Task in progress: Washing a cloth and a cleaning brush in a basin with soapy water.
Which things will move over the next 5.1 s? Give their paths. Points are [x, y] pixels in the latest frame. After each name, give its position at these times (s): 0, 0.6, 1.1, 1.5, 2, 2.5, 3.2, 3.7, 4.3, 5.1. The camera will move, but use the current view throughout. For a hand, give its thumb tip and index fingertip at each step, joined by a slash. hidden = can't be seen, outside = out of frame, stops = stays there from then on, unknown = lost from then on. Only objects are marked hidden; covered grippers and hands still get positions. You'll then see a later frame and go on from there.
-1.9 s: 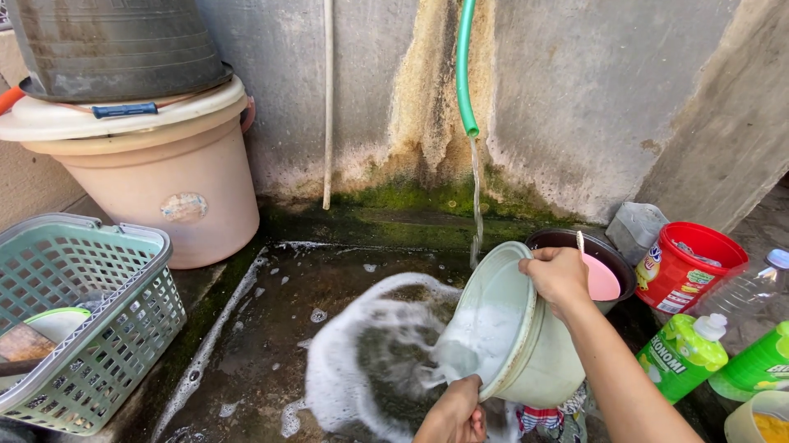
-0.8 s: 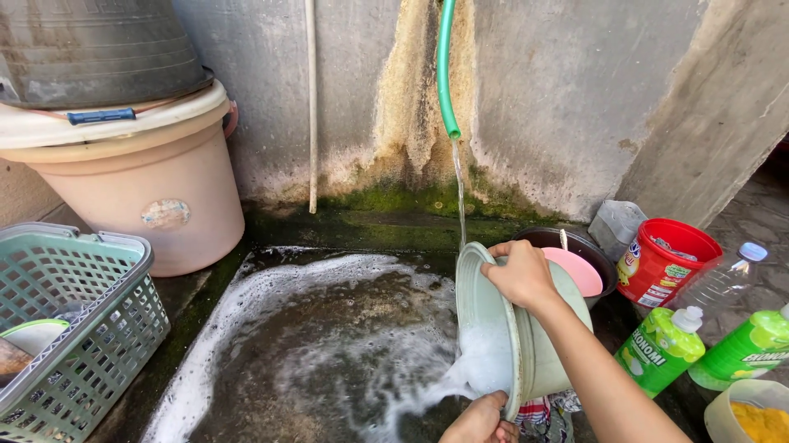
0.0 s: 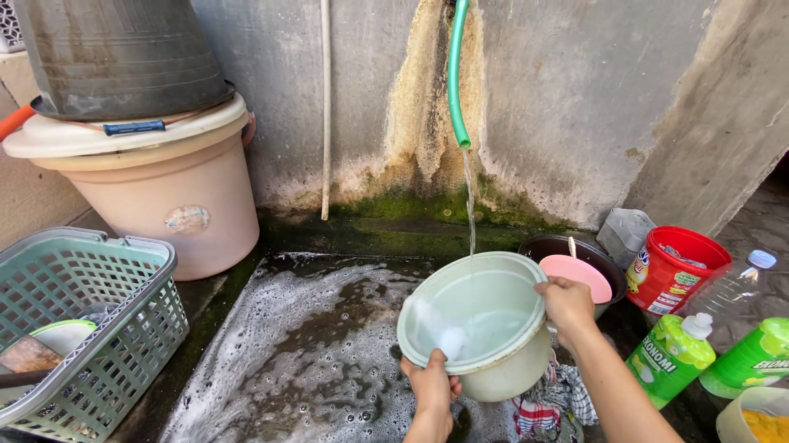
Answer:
pale green plastic basin: [476, 324] [459, 347] [454, 347] [456, 352] [465, 362] [466, 364] [461, 358] [454, 349] [476, 348] [497, 333]
left hand: [440, 354]/[417, 353] [419, 358]/[392, 343] [409, 378]/[374, 359] [399, 372]/[369, 333] [402, 375]/[376, 331] [401, 378]/[376, 332] [400, 377]/[375, 332] [402, 374]/[378, 344] [439, 370]/[419, 375] [464, 383]/[476, 399]
right hand: [537, 286]/[537, 283] [516, 349]/[524, 346] [506, 376]/[536, 342] [466, 394]/[478, 367] [412, 371]/[423, 345] [477, 390]/[481, 382] [478, 415]/[481, 418] [512, 363]/[516, 337] [517, 318]/[546, 287] [497, 301]/[510, 259]

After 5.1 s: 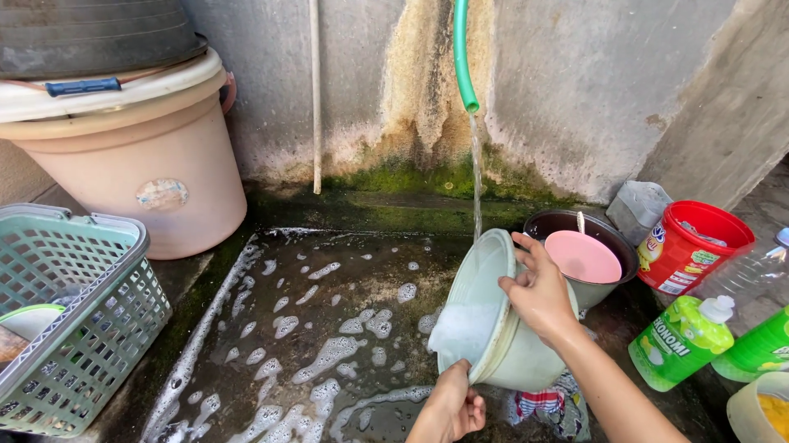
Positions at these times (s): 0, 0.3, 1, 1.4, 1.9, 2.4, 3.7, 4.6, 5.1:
pale green plastic basin: [499, 314] [512, 311] [512, 295] [465, 295] [450, 337] [457, 346] [458, 341] [455, 329] [456, 334]
left hand: [463, 364]/[476, 379] [480, 372]/[497, 381] [476, 355]/[474, 362] [427, 339]/[386, 321] [395, 368]/[371, 337] [392, 364]/[378, 330] [398, 360]/[383, 322] [392, 350]/[377, 307] [388, 353]/[374, 314]
right hand: [502, 282]/[516, 236] [489, 279]/[500, 228] [532, 279]/[555, 226] [528, 323]/[560, 285] [500, 358]/[518, 331] [463, 299]/[456, 297] [475, 310]/[482, 319] [460, 372]/[462, 375] [401, 350]/[397, 352]

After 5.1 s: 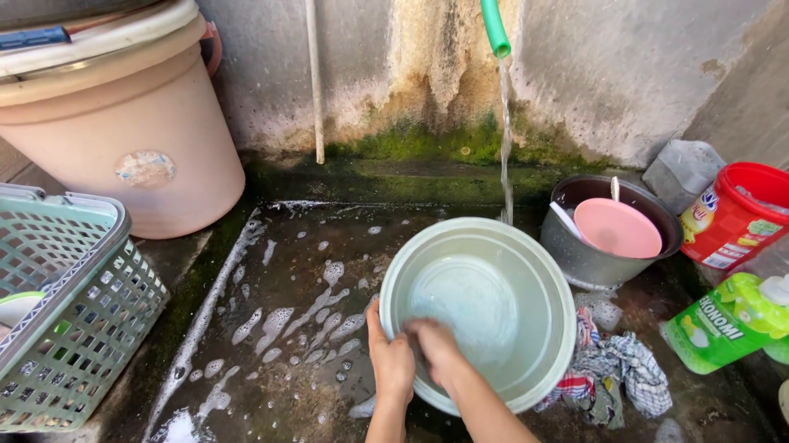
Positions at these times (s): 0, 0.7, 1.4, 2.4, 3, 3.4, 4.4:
pale green plastic basin: [477, 315] [491, 324] [492, 322] [482, 319] [486, 328] [489, 328] [543, 340]
left hand: [403, 339]/[386, 296] [411, 343]/[398, 292] [410, 343]/[396, 295] [409, 346]/[390, 299] [420, 350]/[397, 306] [423, 352]/[394, 324] [491, 393]/[506, 395]
right hand: [416, 331]/[412, 333] [461, 364]/[462, 358] [502, 338]/[507, 339] [541, 354]/[537, 314] [561, 355]/[594, 304] [570, 316]/[595, 269] [472, 262]/[498, 202]

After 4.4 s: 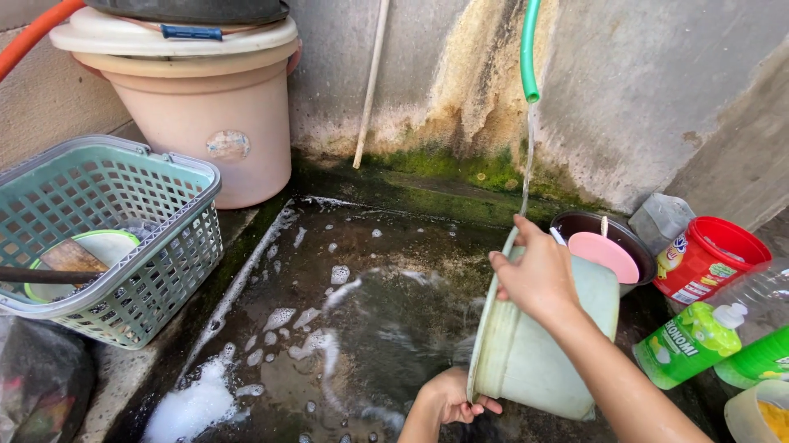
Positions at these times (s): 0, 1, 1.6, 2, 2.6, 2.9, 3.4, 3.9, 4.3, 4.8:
pale green plastic basin: [542, 326] [493, 324] [489, 326] [493, 323] [493, 328] [490, 324] [507, 329] stops
black-and-white checkered cloth: [619, 382] [619, 382] [619, 382] [619, 382] [619, 382] [617, 391] [620, 336] [607, 251] [553, 250] [534, 287]
left hand: [485, 386]/[497, 390] [428, 330]/[404, 301] [429, 328]/[410, 300] [487, 351]/[474, 361] [482, 360]/[469, 374] [478, 361]/[468, 364] [572, 340]/[560, 314] [553, 243]/[545, 238] [520, 223]/[511, 220] [520, 247]/[510, 243]
right hand: [496, 256]/[520, 215] [551, 357]/[578, 324] [544, 362]/[564, 339] [545, 351]/[561, 330] [618, 358]/[611, 344] [599, 384]/[597, 371] [611, 313]/[613, 288] [645, 204]/[650, 191] [576, 231]/[568, 227] [535, 263]/[541, 255]

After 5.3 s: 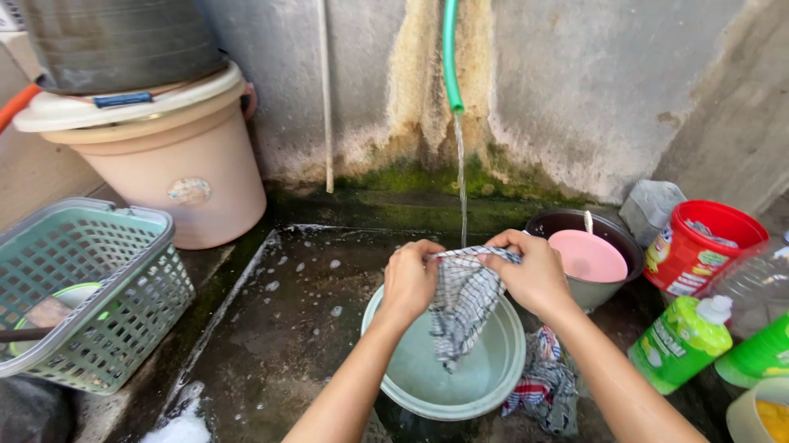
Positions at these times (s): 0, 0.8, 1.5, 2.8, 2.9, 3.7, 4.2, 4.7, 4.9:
black-and-white checkered cloth: [465, 295] [462, 307] [461, 304] [450, 295] [449, 296] [458, 305] [463, 319] [452, 309] [454, 299]
left hand: [433, 261]/[439, 253] [423, 275]/[426, 270] [436, 299]/[425, 288] [394, 256]/[395, 256] [395, 254]/[396, 257] [454, 267]/[458, 267] [439, 297]/[448, 303] [436, 306]/[456, 305] [439, 290]/[470, 289]
right hand: [483, 256]/[490, 249] [484, 266]/[484, 269] [482, 260]/[484, 259] [509, 265]/[514, 260] [510, 263]/[512, 258] [459, 287]/[455, 270] [470, 287]/[451, 271] [455, 289]/[454, 283] [451, 292]/[457, 284]

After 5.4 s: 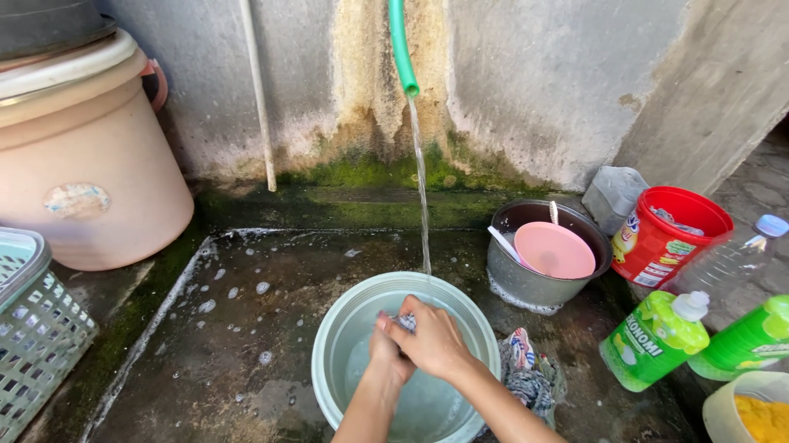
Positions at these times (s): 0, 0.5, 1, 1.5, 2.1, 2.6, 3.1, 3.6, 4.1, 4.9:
black-and-white checkered cloth: [406, 325] [411, 325] [416, 326] [417, 340] [420, 329] [423, 319] [421, 323] [419, 328] [433, 336] [422, 361]
left hand: [382, 313]/[404, 312] [413, 308]/[428, 315] [411, 313]/[434, 313] [377, 321]/[391, 326] [396, 325]/[416, 327] [390, 306]/[438, 312] [417, 311]/[447, 323] [405, 313]/[431, 318] [415, 316]/[428, 332] [406, 319]/[425, 334]
right hand: [383, 318]/[406, 322] [417, 310]/[422, 323] [416, 314]/[429, 322] [393, 331]/[399, 339] [413, 319]/[417, 334] [413, 315]/[416, 299] [419, 314]/[419, 329] [424, 318]/[421, 302] [446, 301]/[445, 296] [418, 314]/[422, 337]

